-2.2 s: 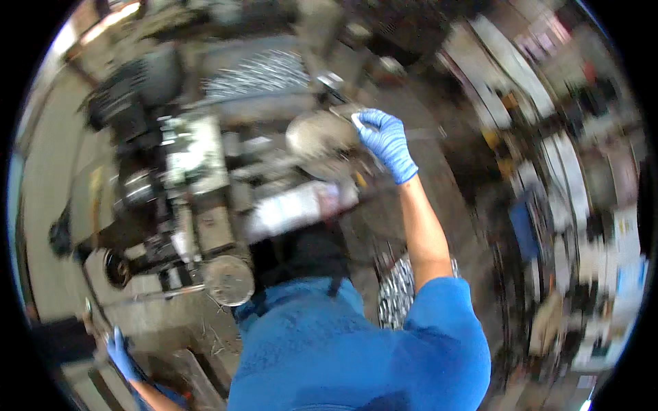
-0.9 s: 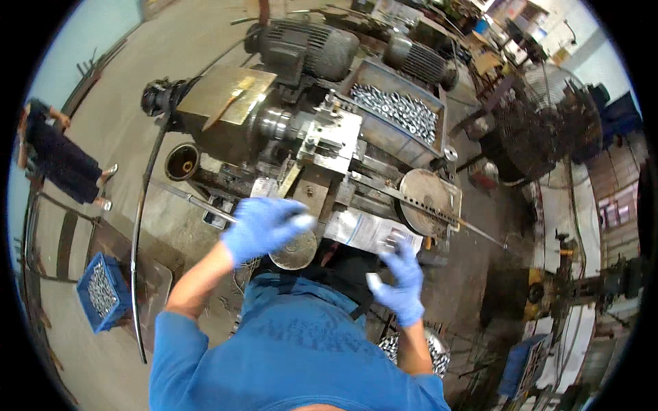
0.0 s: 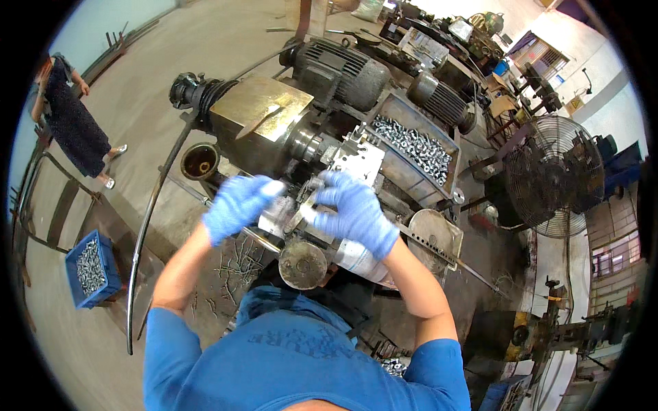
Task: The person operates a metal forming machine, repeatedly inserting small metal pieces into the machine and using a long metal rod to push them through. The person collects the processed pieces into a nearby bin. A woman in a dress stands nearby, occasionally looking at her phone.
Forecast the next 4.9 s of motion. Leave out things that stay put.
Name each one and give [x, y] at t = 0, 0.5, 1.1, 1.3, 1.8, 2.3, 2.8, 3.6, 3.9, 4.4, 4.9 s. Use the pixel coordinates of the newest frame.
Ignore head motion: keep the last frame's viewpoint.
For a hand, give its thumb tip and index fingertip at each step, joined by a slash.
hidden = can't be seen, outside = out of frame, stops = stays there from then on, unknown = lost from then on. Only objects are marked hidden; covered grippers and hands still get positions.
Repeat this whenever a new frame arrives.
long curved metal lever: [145, 218] [148, 216] [118, 196] [120, 185] [128, 207] stops
steel lever with flat tip and round hub: [247, 229] [247, 229] [247, 229] [247, 229] [247, 229] [247, 229] [218, 211] stops
straight steel lever on large disc: [479, 277] [479, 277] [479, 277] [479, 277] [479, 277] [474, 281] [449, 318] [445, 322] stops
sliding metal tool block: [360, 162] [360, 162] [360, 162] [360, 162] [360, 162] [350, 169] stops
small shiny metal piece: [314, 195] [316, 157] [318, 156] stops
left hand: [277, 189]/[273, 193] [141, 236]/[135, 238] [109, 219]/[108, 217] [108, 204]/[107, 201] [217, 224]/[214, 220] [175, 194]/[176, 194] [187, 173]/[187, 179] stops
right hand: [305, 213]/[316, 198] [303, 167]/[323, 166] [298, 169]/[327, 169] [300, 169]/[328, 170] [439, 231]/[443, 232] [469, 284]/[479, 284] [453, 357]/[455, 365] [444, 363]/[446, 374] [443, 363]/[445, 375] stops

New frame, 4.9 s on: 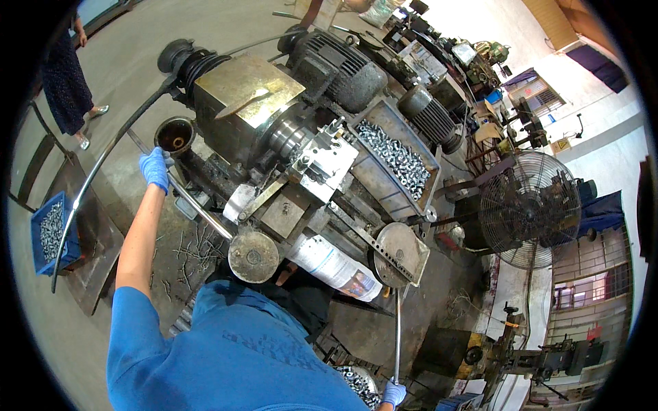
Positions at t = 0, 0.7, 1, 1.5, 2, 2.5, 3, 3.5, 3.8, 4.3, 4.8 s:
straight steel lever on large disc: [398, 337] [396, 337] [396, 337] [395, 337] [394, 337] [393, 339] [402, 337] [445, 292] stops
left hand: [158, 146]/[160, 150] [158, 146]/[160, 149] [158, 146]/[159, 150] [158, 147]/[159, 149] [158, 146]/[159, 149] [157, 146]/[160, 148] [156, 147]/[159, 150] [152, 159]/[160, 164] [192, 199]/[183, 193] [191, 205]/[187, 202] [177, 214]/[175, 210]
right hand: [393, 377]/[394, 389] [391, 378]/[391, 390] [390, 378]/[390, 390] [387, 379]/[387, 391] [385, 380]/[386, 392] [385, 380]/[386, 392] [396, 321]/[410, 320] [414, 283]/[438, 280] [388, 303]/[400, 303] [364, 180]/[370, 199] [292, 171]/[303, 168]

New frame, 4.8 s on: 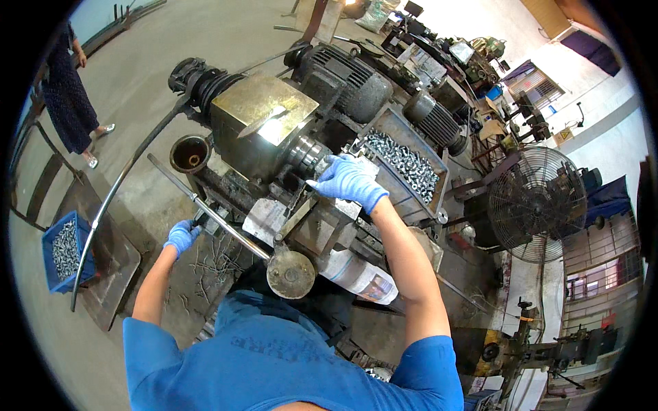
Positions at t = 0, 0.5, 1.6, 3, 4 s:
long curved metal lever: [112, 190] [112, 190] [140, 202] [194, 135] hidden
left hand: [197, 229]/[195, 225] [160, 194]/[160, 190] [185, 159]/[173, 138] [261, 127]/[262, 113] [208, 145]/[208, 130]
right hand: [314, 185]/[323, 181] [309, 177]/[320, 170] [319, 165]/[331, 171] [437, 341]/[437, 343] [366, 380]/[372, 384]

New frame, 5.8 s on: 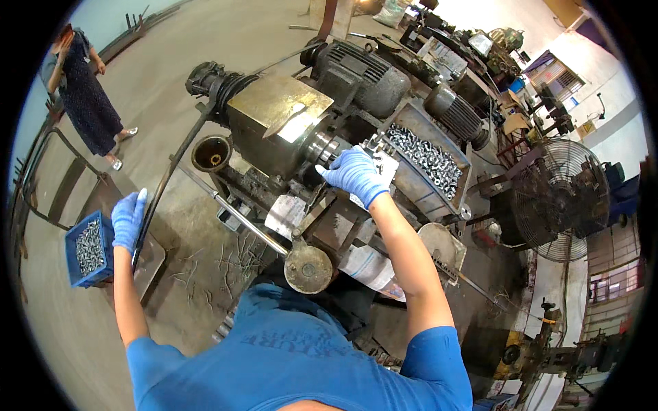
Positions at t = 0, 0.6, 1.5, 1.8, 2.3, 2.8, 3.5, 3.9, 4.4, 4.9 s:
long curved metal lever: [160, 192] [148, 207] [135, 194] stops
straight steel lever on large disc: [479, 290] [479, 290] [479, 290] [479, 290] [460, 317] [440, 335] stops
left hand: [146, 191]/[141, 197] [150, 237]/[143, 234] [228, 219]/[224, 215] [214, 208]/[211, 203] [191, 165]/[194, 175] [199, 168]/[199, 171] stops
right hand: [318, 172]/[340, 175] [312, 171]/[339, 170] [426, 221]/[431, 224] [468, 277]/[476, 270] [465, 336]/[471, 340] [437, 373]/[436, 384] [433, 375]/[434, 383] [432, 375]/[432, 385] stops

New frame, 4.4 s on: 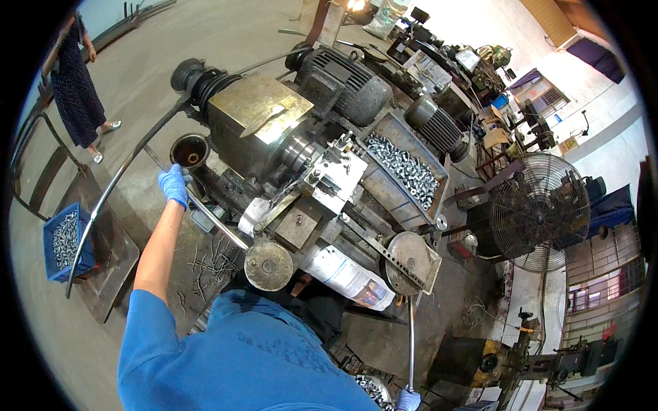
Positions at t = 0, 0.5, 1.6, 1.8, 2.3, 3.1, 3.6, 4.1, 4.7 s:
straight steel lever on large disc: [411, 343] [410, 343] [408, 344] [408, 345] [407, 345] [405, 346] [408, 346] [451, 296] [458, 296]
left hand: [176, 163]/[177, 167] [176, 163]/[177, 167] [175, 163]/[176, 167] [175, 163]/[176, 167] [175, 162]/[178, 166] [175, 162]/[178, 165] [173, 163]/[177, 167] [177, 169]/[179, 174] [215, 216]/[208, 214]
right hand: [406, 385]/[407, 395] [405, 386]/[405, 395] [402, 387]/[400, 397] [401, 387]/[399, 398] [399, 388]/[398, 398] [396, 389]/[396, 400] [399, 360]/[413, 363] [442, 295]/[459, 293] [399, 321]/[403, 320]

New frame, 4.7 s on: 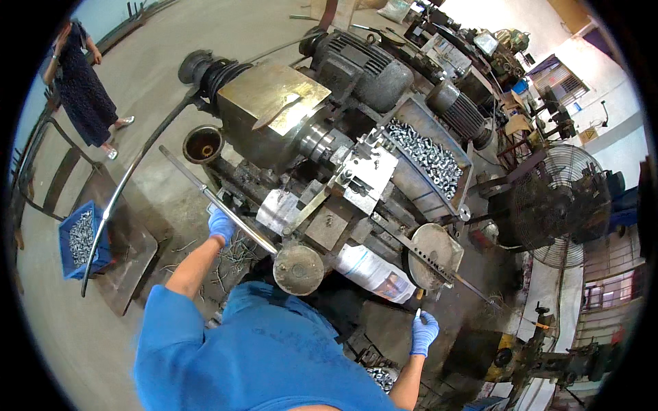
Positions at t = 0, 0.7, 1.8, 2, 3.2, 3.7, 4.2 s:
long curved metal lever: [123, 183] [123, 183] [123, 183] [130, 167] [146, 186] stops
wooden-handled brush: [278, 111] [278, 111] [278, 111] [278, 111] [278, 111] [328, 163] [295, 125]
left hand: [231, 208]/[224, 205] [279, 194]/[261, 191] [138, 187]/[135, 180] [108, 186]/[106, 186] [250, 131]/[240, 99] [311, 183]/[314, 167] [284, 142]/[287, 128]
right hand: [418, 314]/[422, 313] [421, 308]/[425, 305] [335, 184]/[349, 171] [304, 161]/[328, 161] [420, 190]/[430, 184] [412, 288]/[418, 283] [428, 320]/[432, 318]

